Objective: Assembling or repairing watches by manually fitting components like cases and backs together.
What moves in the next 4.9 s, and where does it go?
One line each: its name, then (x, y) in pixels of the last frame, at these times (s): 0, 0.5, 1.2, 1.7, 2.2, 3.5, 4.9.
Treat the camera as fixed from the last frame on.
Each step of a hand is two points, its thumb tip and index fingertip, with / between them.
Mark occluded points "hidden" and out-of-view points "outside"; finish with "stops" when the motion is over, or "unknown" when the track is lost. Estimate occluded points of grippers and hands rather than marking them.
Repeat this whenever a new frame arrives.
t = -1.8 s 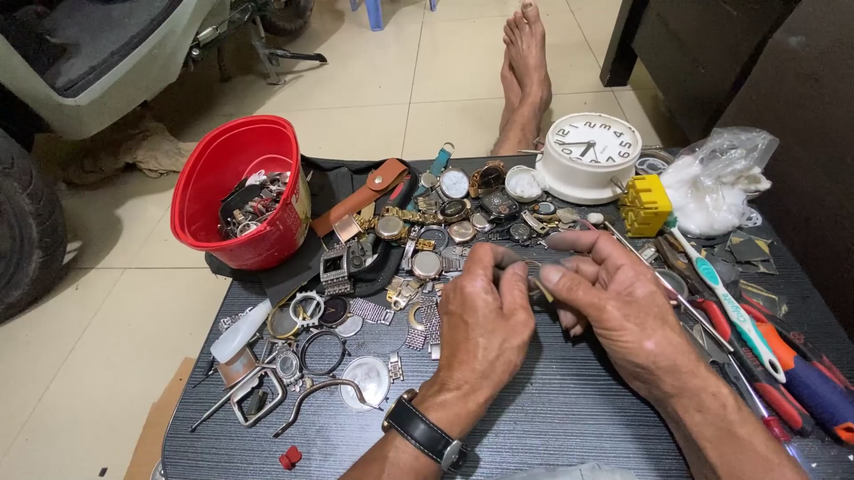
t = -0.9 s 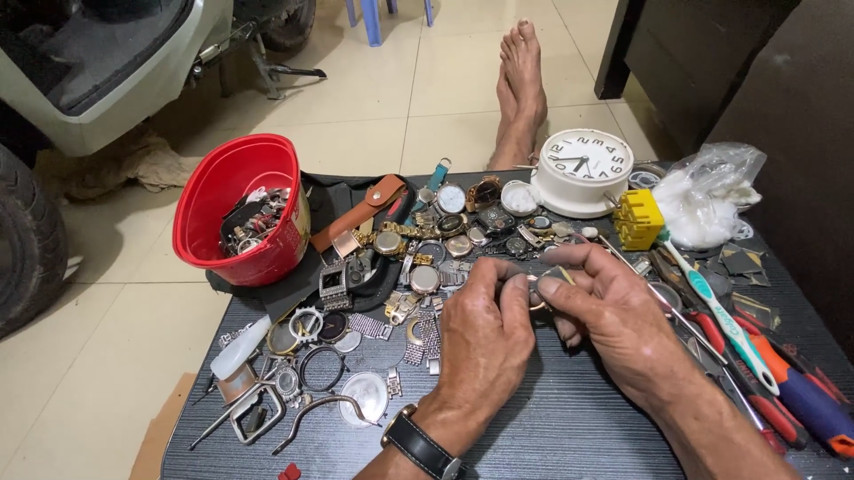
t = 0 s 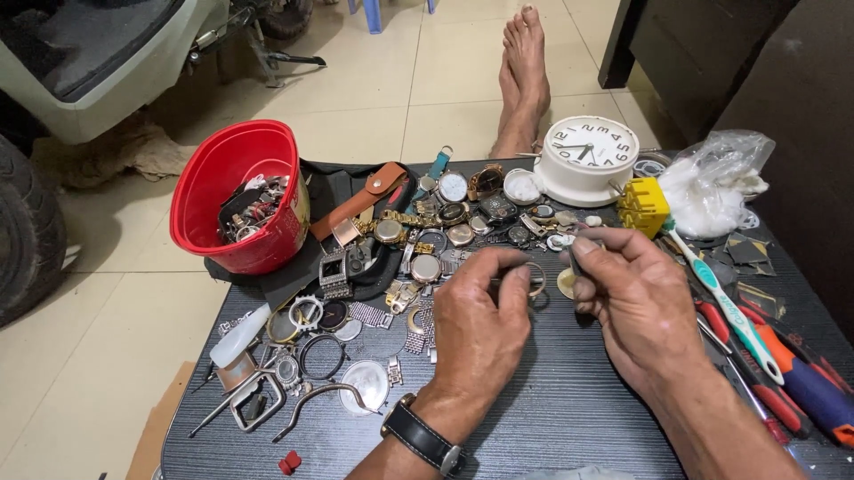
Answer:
small folded piece of gray sandpaper: (570, 275) (549, 264) (565, 276) (551, 266) (554, 271) (541, 285) (548, 279)
left hand: (522, 275)/(527, 266) (549, 298)/(536, 256) (543, 288)/(532, 268) (539, 290)/(527, 262) (543, 293)/(533, 256) (517, 278)/(528, 254) (520, 278)/(532, 268)
right hand: (586, 249)/(582, 234) (554, 265)/(548, 255) (568, 260)/(567, 240) (553, 266)/(557, 250) (559, 265)/(553, 245) (545, 283)/(547, 247) (552, 273)/(555, 245)

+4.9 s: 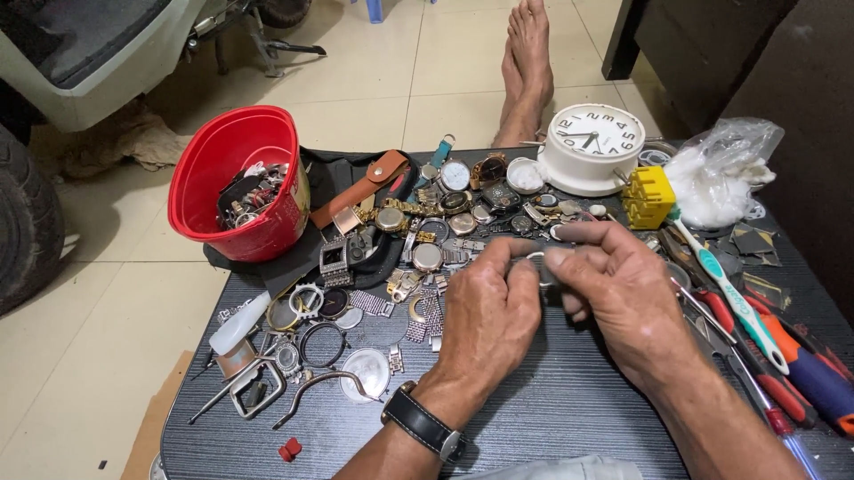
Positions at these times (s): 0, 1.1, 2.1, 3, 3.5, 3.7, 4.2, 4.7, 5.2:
small round metal watch case: (539, 267) (540, 266) (552, 279) (541, 267) (545, 269) (565, 280) (552, 274) (541, 268) (541, 267)
small folded piece of gray sandpaper: (551, 268) (551, 272) (564, 250) (552, 273) (554, 269) (560, 253) (563, 262) (557, 273) (554, 274)
left hand: (523, 266)/(536, 257) (530, 267)/(535, 270) (534, 272)/(539, 280) (532, 265)/(538, 265) (537, 264)/(542, 276) (550, 274)/(557, 285) (543, 268)/(550, 273) (530, 263)/(535, 267) (527, 264)/(533, 267)
right hand: (556, 262)/(558, 234) (558, 271)/(555, 234) (562, 255)/(561, 233) (561, 271)/(554, 234) (563, 261)/(561, 235) (570, 247)/(567, 234) (571, 258)/(556, 237) (568, 268)/(555, 236) (560, 266)/(555, 238)

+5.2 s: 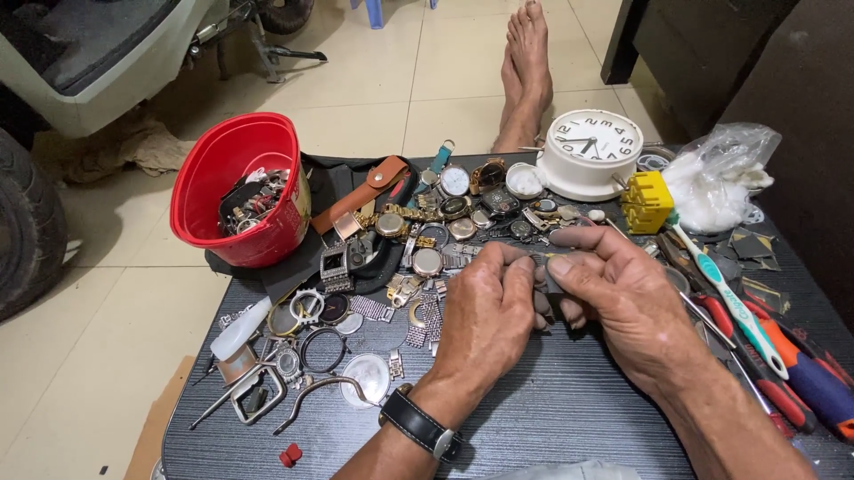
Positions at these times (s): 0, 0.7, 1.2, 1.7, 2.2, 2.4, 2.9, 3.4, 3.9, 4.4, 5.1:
small round metal watch case: (540, 271) (549, 275) (556, 279) (539, 268) (540, 268) (536, 265) (540, 269) (547, 274) (537, 268) (562, 288) (548, 265)
small folded piece of gray sandpaper: (554, 277) (564, 267) (557, 258) (557, 276) (556, 266) (554, 276) (561, 271) (563, 265) (547, 278) (552, 262) (567, 266)
left hand: (527, 268)/(533, 271) (539, 271)/(543, 271) (543, 275)/(543, 276) (529, 268)/(534, 267) (534, 269)/(538, 270) (530, 266)/(533, 269) (536, 268)/(538, 271) (534, 270)/(539, 266) (526, 267)/(531, 266) (543, 281)/(542, 295) (538, 267)/(538, 264)
right hand: (560, 270)/(554, 242) (569, 259)/(559, 239) (570, 255)/(558, 239) (566, 272)/(546, 250) (564, 263)/(554, 243) (562, 274)/(549, 244) (571, 263)/(561, 237) (572, 257)/(558, 239) (559, 273)/(551, 249) (565, 254)/(560, 240) (574, 252)/(565, 234)

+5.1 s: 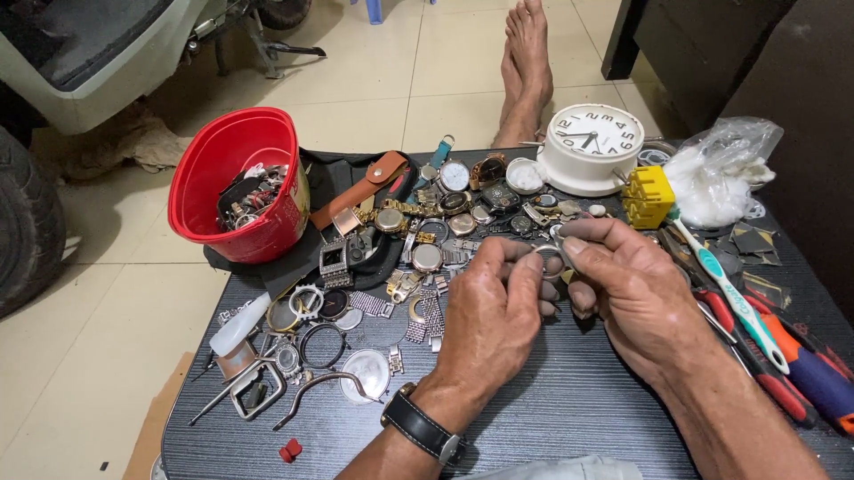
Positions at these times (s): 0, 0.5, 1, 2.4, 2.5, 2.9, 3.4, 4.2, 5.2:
small round metal watch case: (548, 261) (566, 274) (547, 264) (548, 268) (565, 280) (530, 263) (541, 271) (558, 268) (559, 272)
left hand: (538, 264)/(539, 261) (550, 272)/(548, 276) (531, 264)/(533, 262) (534, 270)/(530, 236) (546, 274)/(555, 273) (521, 262)/(533, 246) (534, 271)/(538, 271) (544, 271)/(550, 261) (541, 271)/(546, 268)

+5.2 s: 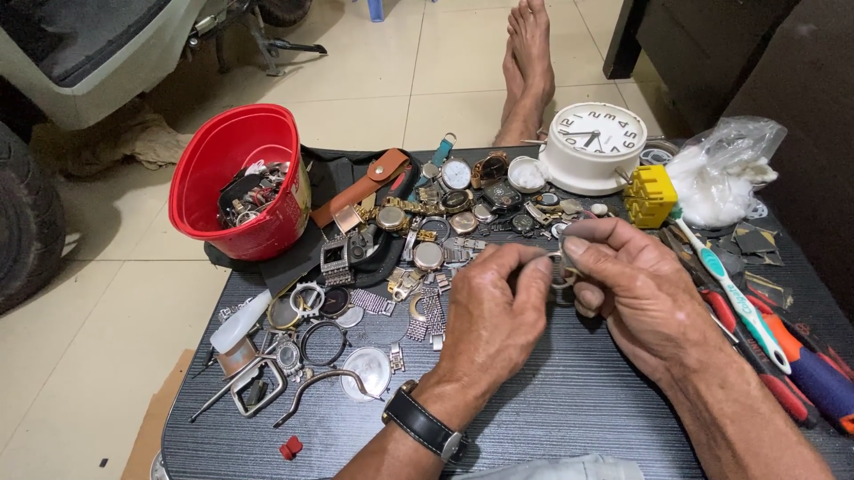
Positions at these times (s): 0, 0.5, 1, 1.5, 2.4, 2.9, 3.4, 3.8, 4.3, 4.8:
small round metal watch case: (560, 271) (562, 279) (563, 282) (553, 276) (542, 275) (561, 280) (557, 283) (549, 282) (540, 275) (539, 273)
small folded piece of gray sandpaper: (568, 257) (564, 256) (562, 256) (555, 261) (555, 262) (557, 255) (553, 260) (549, 264) (548, 269) (546, 269)
left hand: (542, 269)/(547, 267) (547, 270)/(552, 273) (546, 274)/(551, 279) (537, 271)/(542, 268) (530, 274)/(536, 250) (547, 276)/(554, 274) (543, 278)/(547, 278) (535, 277)/(540, 273) (530, 273)/(535, 268) (528, 272)/(534, 267)
right hand: (574, 249)/(569, 234) (573, 248)/(570, 234) (570, 249)/(566, 233) (565, 254)/(557, 232) (563, 255)/(558, 237) (567, 246)/(565, 236) (561, 255)/(559, 238) (557, 260)/(560, 245) (560, 263)/(555, 239) (551, 268)/(551, 250)

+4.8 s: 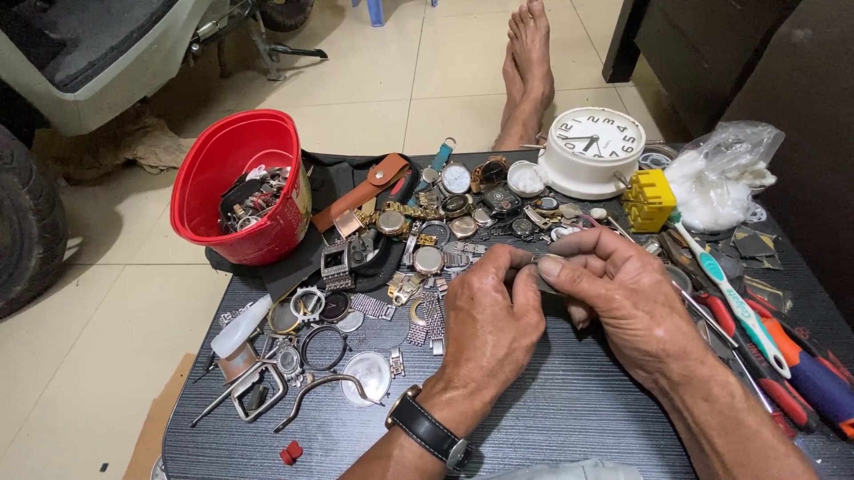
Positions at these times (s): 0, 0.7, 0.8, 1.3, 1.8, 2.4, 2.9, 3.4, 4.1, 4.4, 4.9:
small round metal watch case: (539, 277) (566, 284) (556, 281) (529, 274) (539, 271) (543, 275) (555, 285) (548, 283) (539, 280) (554, 283) (545, 266)
small folded piece of gray sandpaper: (546, 273) (561, 262) (559, 266) (541, 269) (549, 263) (555, 264) (547, 264) (541, 269) (541, 272) (550, 260) (553, 258)
left hand: (528, 276)/(534, 271) (551, 277)/(550, 276) (540, 277)/(544, 275) (522, 278)/(535, 260) (531, 270)/(538, 269) (534, 272)/(544, 279) (542, 279)/(539, 296) (531, 279)/(548, 285) (529, 281)/(526, 255) (541, 274)/(541, 268) (541, 275)/(534, 261)
right hand: (551, 272)/(551, 254) (566, 253)/(554, 245) (566, 262)/(554, 242) (549, 279)/(537, 255) (557, 264)/(546, 243) (564, 258)/(556, 240) (557, 256)/(554, 244) (549, 265)/(549, 242) (546, 269)/(549, 242) (556, 253)/(553, 241) (559, 253)/(556, 240)

